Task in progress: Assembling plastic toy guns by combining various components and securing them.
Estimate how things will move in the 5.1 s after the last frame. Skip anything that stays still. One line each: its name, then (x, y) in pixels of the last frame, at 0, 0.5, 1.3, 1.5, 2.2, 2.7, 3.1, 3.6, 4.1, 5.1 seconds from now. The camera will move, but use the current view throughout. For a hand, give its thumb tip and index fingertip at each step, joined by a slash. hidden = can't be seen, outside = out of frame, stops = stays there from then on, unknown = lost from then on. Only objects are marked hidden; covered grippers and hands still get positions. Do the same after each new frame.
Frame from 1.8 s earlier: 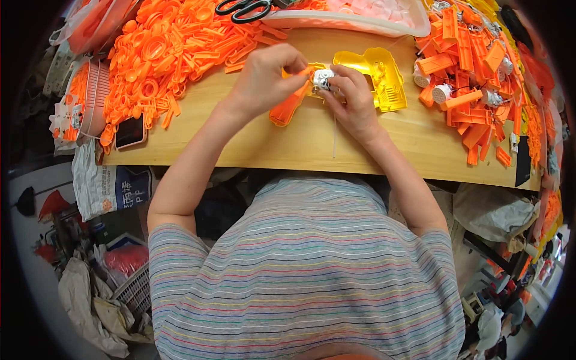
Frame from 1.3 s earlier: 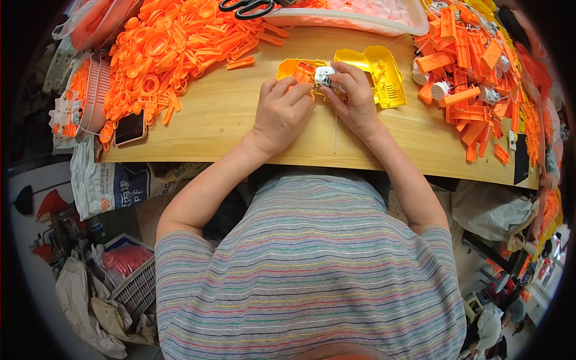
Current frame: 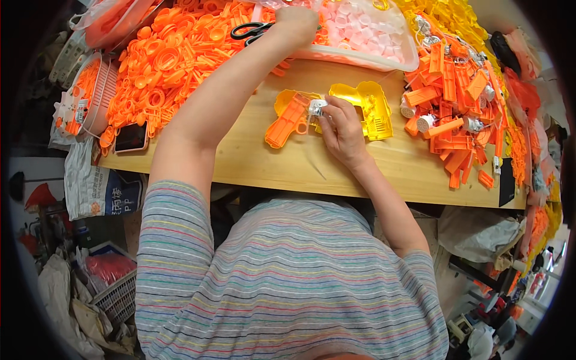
yellow toy gun half with white motor and orange grip: (305, 107) (313, 104) (314, 115) (313, 115) (313, 110) (316, 111) (304, 100) stops
dark battery pack with prongs: hidden hidden (299, 61) (300, 63) (332, 28) (333, 34) stops
black-handled scissors: (254, 31) (254, 31) (254, 31) (254, 31) (254, 31) (274, 34) (256, 45) (247, 172) (269, 190) (264, 31)
left hand: (307, 30)/(298, 24) outside (323, 64)/(296, 56) (321, 67)/(296, 54) (350, 23)/(338, 11) (287, 21)/(282, 13) (268, 41)/(262, 35) (246, 187)/(251, 162) (269, 205)/(269, 186) (264, 35)/(259, 25)
right hand: (322, 118)/(325, 108) (331, 112)/(330, 100) (314, 139)/(323, 137) (314, 139)/(323, 138) (311, 139)/(322, 136) (309, 136)/(320, 134) (296, 124)/(311, 116) (313, 159)/(319, 161) (313, 158)/(318, 160) (367, 50)/(370, 44)

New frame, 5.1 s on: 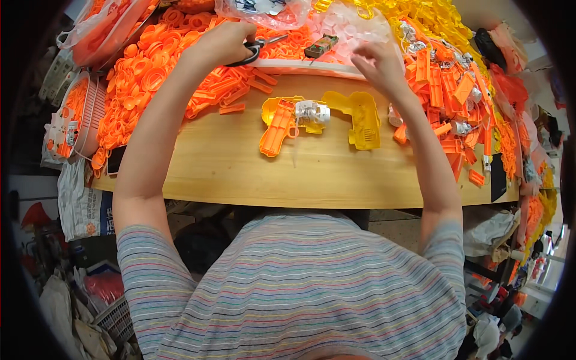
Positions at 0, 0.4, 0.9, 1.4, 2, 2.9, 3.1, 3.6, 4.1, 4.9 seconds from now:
yellow toy gun half with white motor and orange grip: (293, 113) (293, 113) (293, 113) (293, 113) (293, 113) (293, 113) (293, 113) (293, 113) (293, 113) (306, 125)
translucent white round cap: hidden hidden hidden (337, 118) (332, 125) (328, 127) (327, 125) (316, 129) (308, 128) (296, 126)
left hand: (251, 51)/(247, 40) (297, 121)/(301, 114) (303, 145)/(305, 139) (317, 124)/(319, 115) (321, 121)/(317, 117) (319, 126)/(319, 122) (319, 130)/(320, 120) (316, 136)/(317, 115) (319, 147)/(324, 127) (300, 131)/(300, 115)
right hand: (354, 62)/(357, 54) (345, 49)/(350, 48) (355, 46)/(360, 45) (348, 121)/(345, 119) (340, 129)/(339, 124) (331, 133)/(332, 115) (329, 132)/(333, 116) (320, 132)/(321, 126) (320, 136)/(320, 138) (330, 136)/(315, 110)

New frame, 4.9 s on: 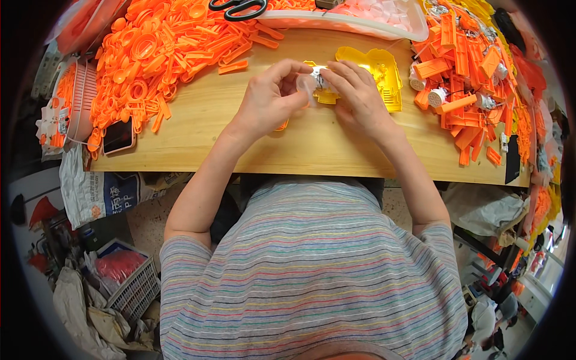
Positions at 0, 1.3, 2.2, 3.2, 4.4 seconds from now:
yellow toy gun half with white motor and orange grip: (319, 83) (325, 96) (209, 95) (206, 89) (199, 92)
translucent white round cap: (306, 85) (322, 98) (227, 113) hidden hidden
left hand: (311, 90)/(310, 72) (313, 99)/(324, 90) (203, 125)/(206, 103) (217, 111)/(223, 84) (355, 104)/(362, 83)
right hand: (345, 97)/(327, 68) (328, 98)/(310, 76) (274, 107)/(252, 80) (439, 22)/(455, 26) (366, 95)/(384, 61)

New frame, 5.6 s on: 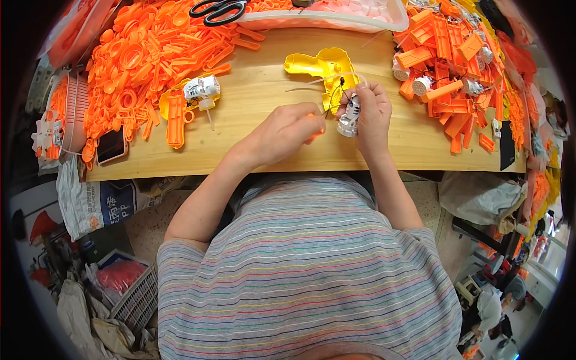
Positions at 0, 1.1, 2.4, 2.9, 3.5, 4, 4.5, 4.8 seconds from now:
yellow toy gun shell half: (333, 70) (333, 70) (333, 70) (333, 70) (348, 102) (351, 77) (340, 99) (339, 101)
white motor unit with tube: (350, 117) (347, 44) (357, 88) (354, 83) (335, 76) (313, 54) (331, 64) (329, 64)
orange battery compartment: (313, 133) (311, 70) hidden (255, 109) stops
left hand: (319, 123)/(314, 132) (320, 71)/(318, 63) (330, 92)/(327, 88) (316, 88)/(318, 69) (330, 89)/(327, 65) (323, 71)/(308, 45) (334, 78)/(322, 52) (332, 78)/(321, 52)
right hand: (361, 82)/(356, 86) (338, 38)/(340, 39) (357, 85)/(358, 67) (352, 82)/(366, 65) (338, 128)/(364, 81) (327, 91)/(378, 64) (335, 94)/(355, 62) (324, 97)/(357, 59)

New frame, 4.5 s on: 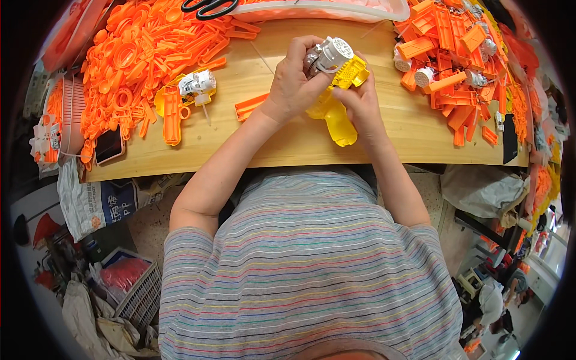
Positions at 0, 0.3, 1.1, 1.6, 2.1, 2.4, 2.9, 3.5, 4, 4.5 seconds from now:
yellow toy gun shell half: (338, 92) (337, 93) (340, 87) (338, 88) (342, 87) (349, 88) (337, 94) (306, 57) (309, 62) (314, 56)
white motor unit with tube: (329, 56) (326, 55) (327, 67) (326, 68) (331, 71) (340, 70) (349, 80) (331, 73) stops
left hand: (332, 70)/(320, 43) (330, 69)/(318, 43) (324, 82)/(324, 54) (322, 84)/(324, 59) (321, 87)/(330, 54) (324, 83)/(334, 54) (337, 81)/(357, 49) (319, 87)/(320, 81) (307, 73)/(308, 67) (312, 77)/(305, 77)
right hand: (333, 86)/(354, 53) (322, 90)/(356, 49) (320, 94)/(351, 51) (316, 97)/(345, 55) (305, 82)/(344, 59) (318, 75)/(351, 63) (343, 86)/(355, 64) (330, 84)/(335, 75) stops

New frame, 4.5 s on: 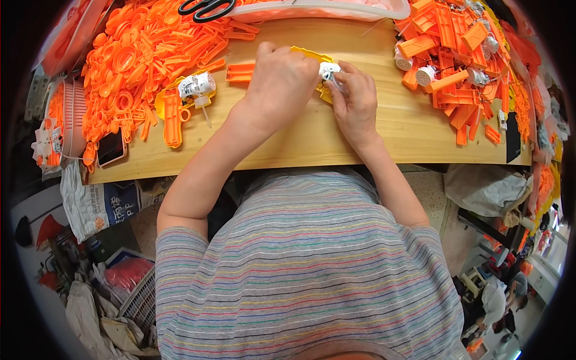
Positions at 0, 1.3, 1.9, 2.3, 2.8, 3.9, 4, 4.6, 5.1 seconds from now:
yellow toy gun shell half: (313, 56) (323, 69) (307, 71) (314, 68) (317, 77) (292, 63) stops
orange battery compartment: (241, 73) hidden (286, 78) (296, 69) (304, 68) (287, 79) stops
left hand: (312, 77)/(305, 77) (317, 70)/(317, 66) (295, 74)/(291, 51) (302, 77)/(301, 55) (306, 74)/(306, 52) outside outside outside (286, 12)/(285, 7)
right hand: (332, 85)/(339, 75) (331, 88)/(344, 77) (331, 89)/(344, 78) (327, 90)/(328, 61) (326, 90)/(327, 61) stops

